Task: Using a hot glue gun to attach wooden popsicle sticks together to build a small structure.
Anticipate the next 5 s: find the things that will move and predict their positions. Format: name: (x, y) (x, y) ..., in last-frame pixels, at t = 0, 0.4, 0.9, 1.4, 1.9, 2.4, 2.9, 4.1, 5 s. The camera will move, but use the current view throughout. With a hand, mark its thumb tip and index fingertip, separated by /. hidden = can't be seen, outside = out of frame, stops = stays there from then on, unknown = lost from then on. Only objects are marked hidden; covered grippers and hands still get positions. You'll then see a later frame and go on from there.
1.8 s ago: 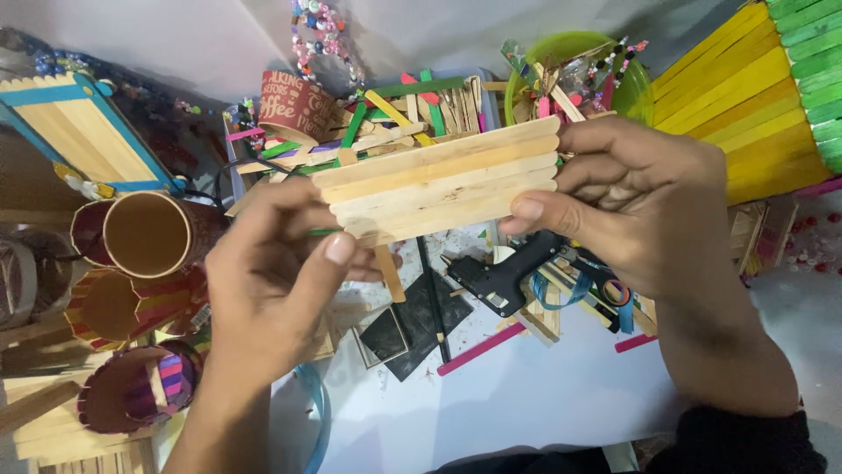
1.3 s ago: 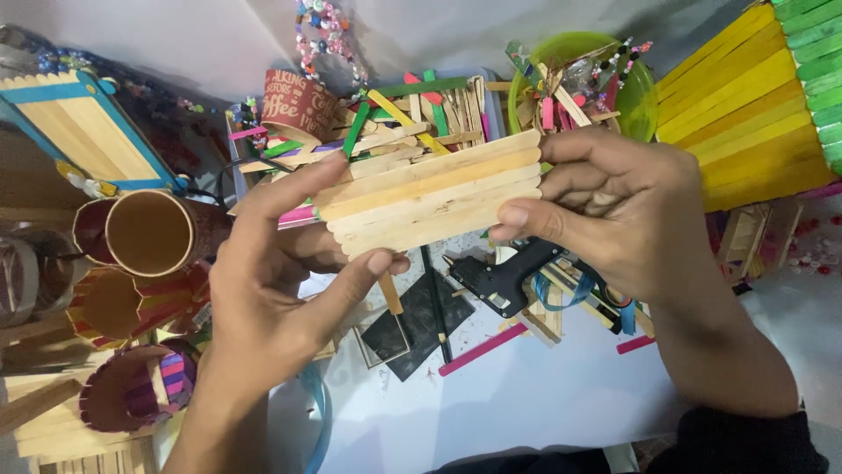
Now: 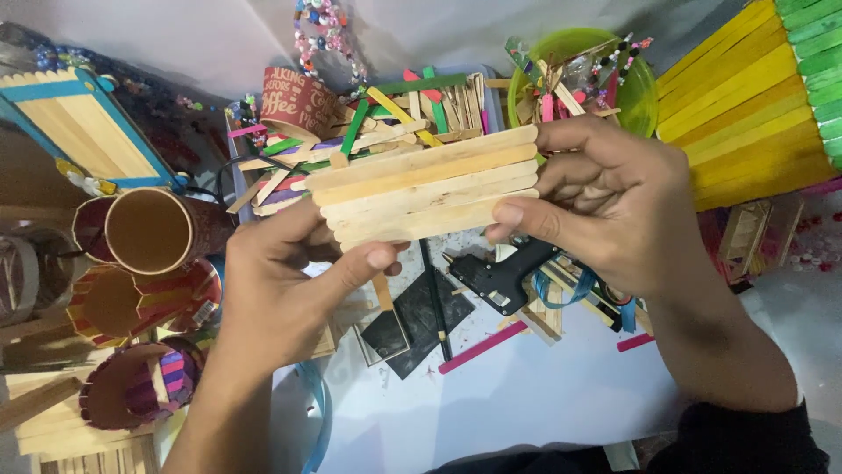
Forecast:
flat popsicle stick panel with cross stick: (426, 188) (427, 192) (428, 195) (428, 192) (443, 176) (438, 184) (420, 191) (417, 190) (422, 206)
left hand: (389, 250)/(384, 221) (382, 242)/(387, 236) (370, 247)/(374, 241) (369, 241)/(354, 267) (309, 206)/(308, 212) (316, 229)/(319, 246) (371, 237)/(368, 241) (377, 244)/(301, 128) (394, 254)/(364, 180)
right hand: (500, 218)/(518, 164) (495, 211)/(519, 174) (488, 241)/(494, 141) (494, 228)/(503, 136) (506, 211)/(535, 118) (506, 217)/(532, 124) (496, 233)/(518, 123) (489, 217)/(513, 141) (489, 224)/(509, 158)

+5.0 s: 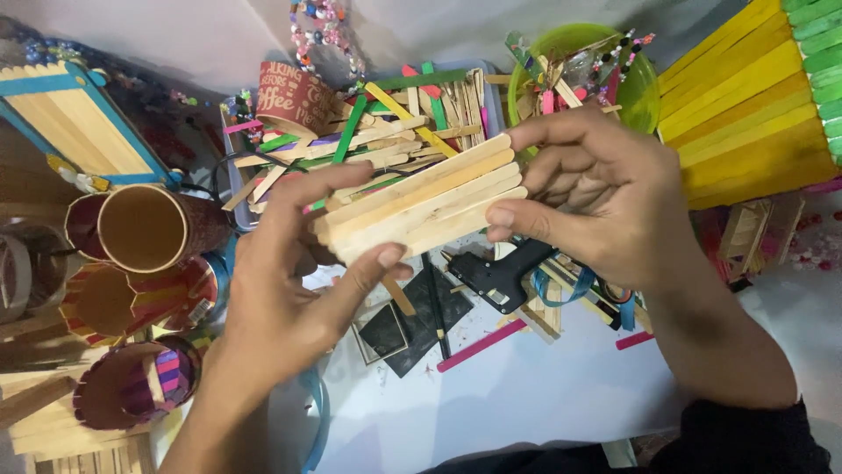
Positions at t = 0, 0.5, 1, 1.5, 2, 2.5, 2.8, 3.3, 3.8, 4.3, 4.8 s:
flat popsicle stick panel with cross stick: (421, 204) (417, 235) (420, 248) (418, 247) (394, 194) (396, 203) (394, 201) (416, 181) (436, 163) (315, 142) (384, 197)
small square open stick frame: (380, 333) (380, 333) (380, 333) (380, 333) (380, 333) (380, 333) (380, 333) (380, 333) (380, 333) (380, 333) (408, 371)
left hand: (393, 254)/(362, 178) (421, 276)/(407, 275) (413, 265)/(408, 276) (421, 269)/(423, 241) (422, 260)/(427, 232) (430, 267)/(441, 242) (426, 272)/(436, 252) (411, 261)/(414, 242) (400, 261)/(385, 258) (262, 240)/(196, 238) (329, 240)/(265, 138)
right hand: (489, 223)/(510, 156) (460, 254)/(466, 229) (456, 245)/(465, 241) (448, 253)/(468, 246) (450, 253)/(457, 237) (447, 263)/(458, 256) (445, 265)/(459, 263) (455, 265)/(459, 258) (447, 261)/(448, 254) (386, 343)/(378, 299) (408, 400)/(383, 325)

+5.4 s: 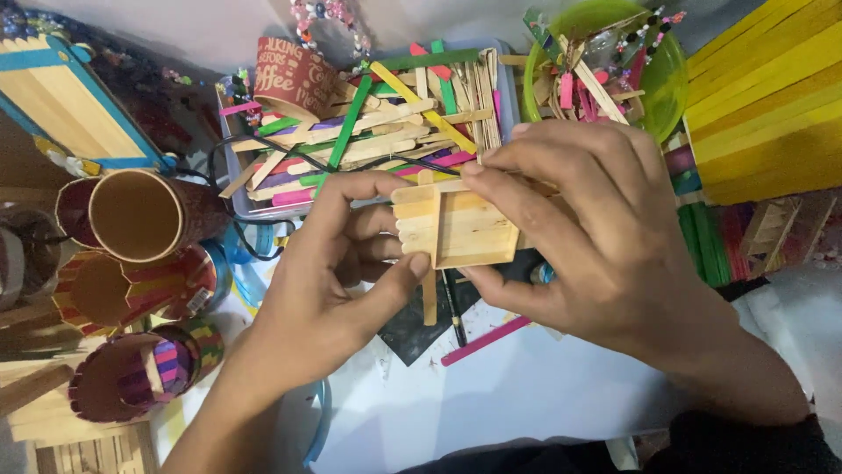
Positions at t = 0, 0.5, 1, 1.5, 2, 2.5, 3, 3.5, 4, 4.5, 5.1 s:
flat popsicle stick panel with cross stick: (474, 224) (475, 255) (479, 256) (469, 257) (469, 263) (468, 250) (468, 247) (467, 246) (466, 248) (461, 262) (455, 259)
small square open stick frame: (476, 226) (476, 256) (475, 260) (464, 263) (464, 270) (458, 256) (458, 253) (458, 252) (462, 254) (454, 269) (449, 266)
left hand: (423, 261)/(405, 198) (439, 272)/(428, 242) (436, 275)/(434, 215) (436, 266)/(450, 218) (438, 280)/(446, 249) (435, 261)/(448, 213) (433, 262)/(443, 215) (429, 252)/(437, 221) (438, 268)/(436, 208) (431, 256)/(436, 222) (422, 266)/(425, 224)
right hand: (459, 240)/(473, 168) (463, 269)/(471, 203) (466, 308)/(483, 197) (470, 304)/(470, 204) (474, 300)/(477, 208) (461, 293)/(480, 191) (467, 288)/(486, 190) (476, 290)/(483, 193) (483, 291)/(480, 197) (472, 289)/(474, 213) (488, 341)/(479, 207)

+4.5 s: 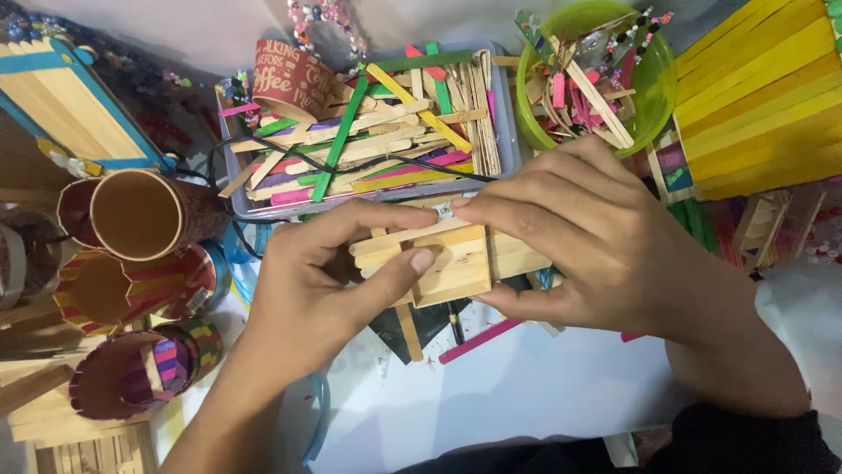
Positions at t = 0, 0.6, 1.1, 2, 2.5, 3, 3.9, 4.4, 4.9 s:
flat popsicle stick panel with cross stick: (454, 257) (449, 254) (449, 257) (447, 254) (425, 216) (434, 297) (424, 355) (397, 371) (412, 354)
small square open stick frame: (447, 263) (442, 260) (444, 267) (448, 259) (596, 245) (439, 281) (464, 306) (464, 380) (453, 386)
left hand: (425, 252)/(430, 219) (416, 261)/(419, 220) (418, 267)/(424, 227) (424, 274)/(418, 203) (344, 238)/(391, 233) (380, 321)/(396, 310) (370, 393)/(387, 355) (383, 353)/(400, 333) (390, 372)/(402, 337)
right hand: (465, 284)/(467, 209) (482, 334)/(470, 202) (464, 277)/(460, 217) (468, 273)/(469, 209) (613, 333)/(597, 153) (475, 334)/(445, 223) (487, 346)/(468, 254) (484, 399)/(450, 337) (478, 411)/(454, 344)

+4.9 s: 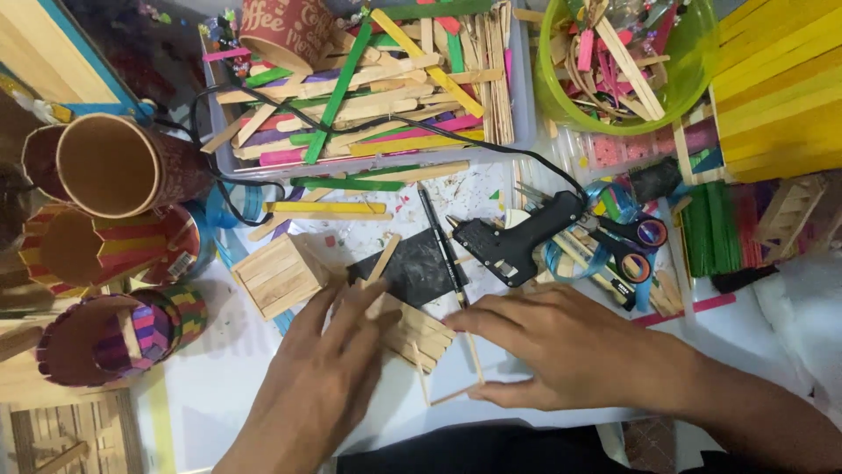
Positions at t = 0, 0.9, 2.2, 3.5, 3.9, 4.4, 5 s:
flat popsicle stick panel with cross stick: (405, 329) (398, 346) (398, 346) (398, 346) (398, 346) (438, 274) (438, 265)
small square open stick frame: (447, 365) (372, 339) (327, 375) (384, 322) (395, 322) (403, 280) (413, 286)
black pen: (442, 245) (511, 304) (665, 201) hidden hidden hidden hidden
black sandpaper sheet: (410, 271) (410, 271) (416, 325) (683, 198) (671, 201) (657, 205) (657, 205)
pink popsicle stick: (481, 320) (481, 320) (533, 307) (500, 374) stops
black hot glue gun: (513, 242) (513, 242) (513, 242) (523, 241) (557, 224) (565, 210) (565, 210)
left hand: (381, 347)/(395, 312) (371, 345)/(366, 352) (338, 354)/(315, 329) (377, 311)/(377, 260) (412, 307)/(386, 256) (407, 282)/(398, 238) (403, 278)/(406, 227)
right hand: (472, 391)/(451, 321) (574, 348)/(560, 358) (459, 348)/(432, 327) (573, 222)/(525, 190) (621, 191)/(564, 173) (472, 308)/(458, 301) (474, 279)/(450, 274)

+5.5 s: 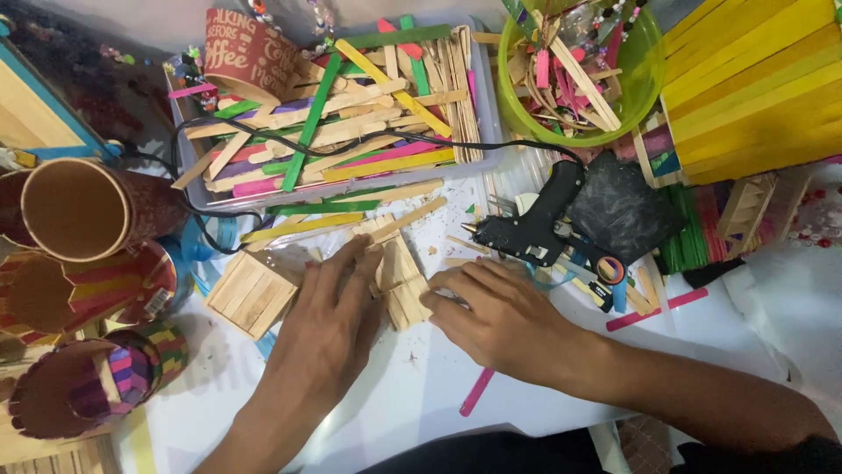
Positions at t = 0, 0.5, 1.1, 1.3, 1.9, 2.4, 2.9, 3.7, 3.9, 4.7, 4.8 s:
flat popsicle stick panel with cross stick: (397, 274) (388, 272) (383, 277) (386, 288) (327, 401) (342, 343) (362, 319) (407, 291) (406, 288) (399, 260) (406, 250)
small square open stick frame: (384, 300) (377, 287) (382, 301) (386, 312) (281, 446) (309, 387) (347, 354) (405, 284) (404, 281) (406, 290) (414, 286)
left hand: (380, 300)/(377, 250) (394, 309)/(376, 253) (394, 324)/(357, 287) (397, 341)/(364, 288) (197, 409)/(284, 390) (323, 445)/(318, 346) (367, 407)/(351, 315) (420, 304)/(388, 257) (420, 304)/(394, 250) (425, 319)/(398, 257) (433, 317)/(407, 255)
right hand: (437, 312)/(428, 300) (455, 289)/(427, 281) (423, 230)/(414, 244) (417, 217)/(419, 249) (406, 312)/(379, 297) (487, 352)/(454, 345) (472, 374)/(444, 324) (460, 355)/(432, 326) (454, 355)/(432, 312) (439, 366)/(431, 321) (441, 355)/(442, 306)

